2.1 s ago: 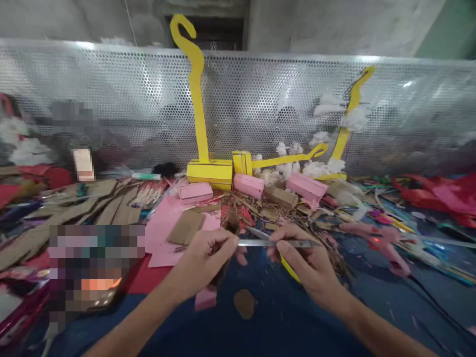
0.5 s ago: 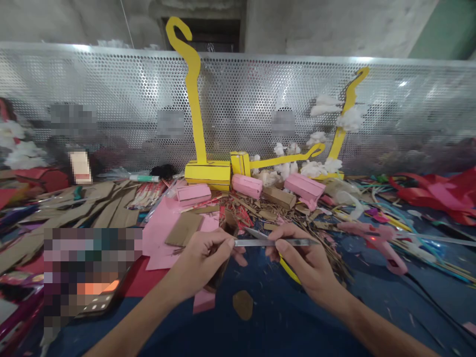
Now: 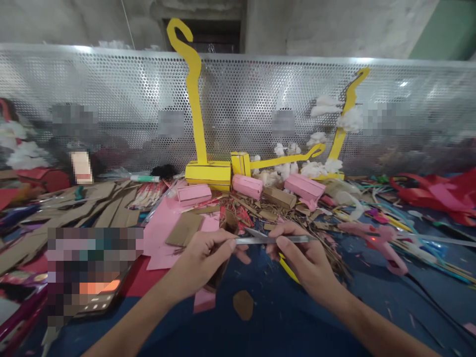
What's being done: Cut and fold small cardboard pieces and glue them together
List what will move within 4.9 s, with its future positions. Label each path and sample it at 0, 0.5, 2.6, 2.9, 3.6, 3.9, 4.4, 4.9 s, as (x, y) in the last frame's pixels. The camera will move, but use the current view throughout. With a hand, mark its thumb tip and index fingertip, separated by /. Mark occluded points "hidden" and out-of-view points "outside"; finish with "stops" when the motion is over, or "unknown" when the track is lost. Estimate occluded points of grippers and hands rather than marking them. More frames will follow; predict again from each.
open brown cardboard box: (221, 260) (221, 260) (221, 260) (221, 260) (231, 246) (236, 238) (247, 246) (233, 251)
thin metal ruler: (271, 240) (271, 238) (272, 256) (272, 256) hidden hidden hidden hidden
left hand: (239, 243)/(246, 259) (230, 232)/(232, 232) (191, 204)/(196, 216) (201, 208)/(201, 228) (233, 249)/(240, 239) (238, 246)/(239, 221) (246, 257)/(251, 230) (249, 268)/(236, 230)

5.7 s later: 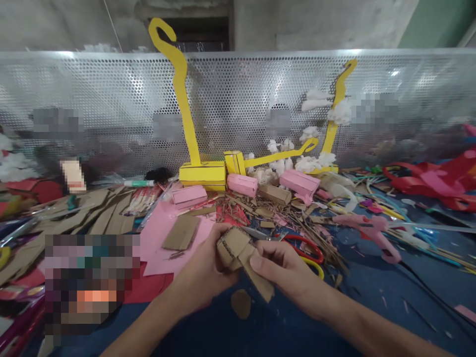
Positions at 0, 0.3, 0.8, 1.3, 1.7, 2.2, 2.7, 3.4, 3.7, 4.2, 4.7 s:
open brown cardboard box: (239, 255) (239, 254) (232, 242) (216, 248) (217, 250) (217, 251) (216, 253) (209, 251) (212, 251) (218, 263) (211, 263)
thin metal ruler: hidden hidden hidden (263, 255) (252, 264) stops
scissors with yellow and red handles: (287, 245) (287, 245) (287, 245) (287, 245) (287, 245) (276, 242) (281, 205) (272, 220) (273, 220) (268, 229) (270, 229)
left hand: (240, 271)/(236, 236) (238, 269)/(235, 235) (242, 255)/(231, 228) (214, 220)/(228, 234) (215, 221)/(229, 234) (215, 221)/(227, 232) (213, 219)/(228, 237) (211, 219)/(225, 233) (214, 221)/(227, 234) (218, 226)/(241, 242) (218, 222)/(234, 231)
right hand: (251, 261)/(264, 277) (251, 259)/(264, 276) (266, 229)/(265, 252) (270, 253)/(265, 248) (262, 240)/(263, 243) (299, 249)/(287, 243) (279, 216)/(284, 203) (269, 231)/(275, 210) (272, 230)/(276, 207) (267, 241)/(274, 226) (268, 239)/(288, 241)

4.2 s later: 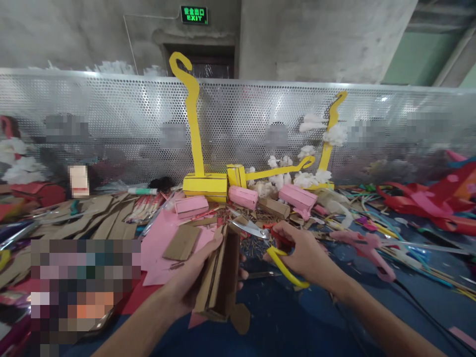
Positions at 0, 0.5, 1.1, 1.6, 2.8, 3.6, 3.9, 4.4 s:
open brown cardboard box: (221, 273) (213, 272) (212, 272) (213, 276) (212, 276) (211, 272) (210, 271) (212, 276)
left hand: (222, 236)/(243, 253) (221, 232)/(236, 242) (219, 232)/(235, 244) (221, 234)/(238, 249) (220, 232)/(236, 247) (220, 231)/(234, 243) (218, 230)/(233, 242) (220, 232)/(237, 251)
right hand: (267, 253)/(274, 239) (268, 252)/(287, 254) (264, 260)/(269, 238) (264, 264)/(281, 257) (262, 259)/(271, 250) (265, 253)/(279, 249) (266, 256)/(272, 241) (260, 260)/(273, 252)

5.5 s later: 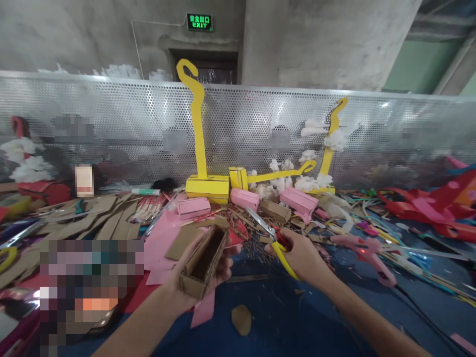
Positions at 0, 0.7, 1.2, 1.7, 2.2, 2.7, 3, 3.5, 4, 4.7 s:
open brown cardboard box: (205, 261) (219, 258) (219, 275) (220, 281) (220, 281) (225, 282) (228, 292) (223, 289) (219, 280) (221, 285)
scissors with yellow and red handles: (275, 238) (273, 243) (267, 248) (267, 250) (267, 250) (265, 250) (266, 253) (270, 250) (273, 245) (271, 250)
left hand: (211, 232)/(229, 242) (216, 229)/(231, 240) (226, 234)/(241, 250) (230, 236)/(244, 250) (228, 236)/(240, 252) (232, 236)/(244, 255) (231, 240)/(252, 268) (232, 238)/(248, 264) (226, 230)/(237, 250) (234, 244)/(230, 245)
right hand: (267, 246)/(283, 249) (265, 253)/(279, 252) (265, 260)/(277, 259) (266, 263)/(278, 262) (264, 262)/(281, 264) (267, 261)/(273, 257) (262, 262)/(274, 259) (263, 257)/(283, 264) (269, 261)/(280, 243) (266, 260)/(282, 257)

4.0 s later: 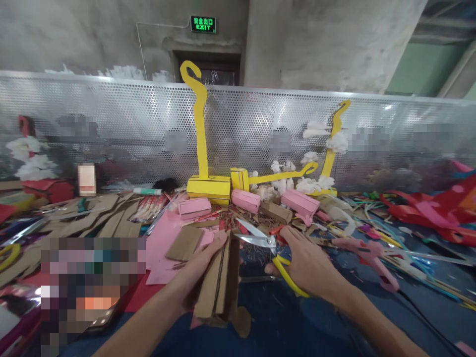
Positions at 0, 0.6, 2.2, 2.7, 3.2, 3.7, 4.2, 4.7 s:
left hand: (227, 231)/(238, 251) (234, 245)/(230, 246) (234, 242)/(232, 239) (235, 244)/(232, 244) (231, 239)/(229, 241) stops
right hand: (269, 262)/(280, 245) (266, 262)/(283, 259) (267, 261)/(279, 251) (267, 261)/(285, 262) (269, 261)/(280, 247) (271, 257)/(280, 247) (269, 260)/(281, 255) (268, 262)/(280, 258)

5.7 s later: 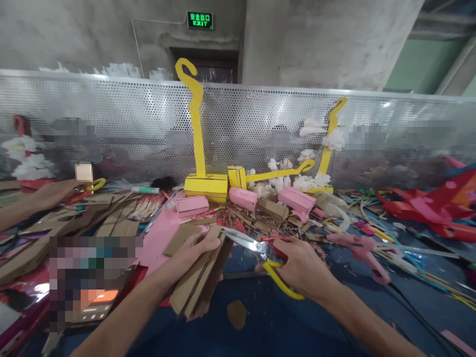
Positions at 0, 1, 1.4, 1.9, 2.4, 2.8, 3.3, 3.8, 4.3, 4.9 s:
open brown cardboard box: (201, 275) (204, 263) (219, 273) (219, 277) (217, 277) (215, 273) (218, 268) (212, 276) (209, 277) (203, 277)
scissors with yellow and red handles: (265, 253) (267, 244) (266, 244) (265, 246) (267, 247) (268, 246) (272, 237) (263, 247) stops
left hand: (223, 238)/(225, 241) (214, 231)/(228, 238) (224, 234)/(235, 242) (225, 234)/(238, 248) (225, 233)/(239, 250) (226, 234)/(236, 245) (221, 234)/(235, 239) (224, 237)/(240, 240) (223, 233)/(241, 241) (220, 230)/(238, 240)
right hand: (260, 260)/(275, 259) (261, 250)/(270, 247) (262, 254)/(266, 241) (263, 255)/(266, 244) (263, 257)/(280, 256) (262, 255)/(285, 259) (265, 244)/(279, 245) (260, 257)/(270, 253) (262, 258)/(278, 258) (260, 260)/(279, 260)

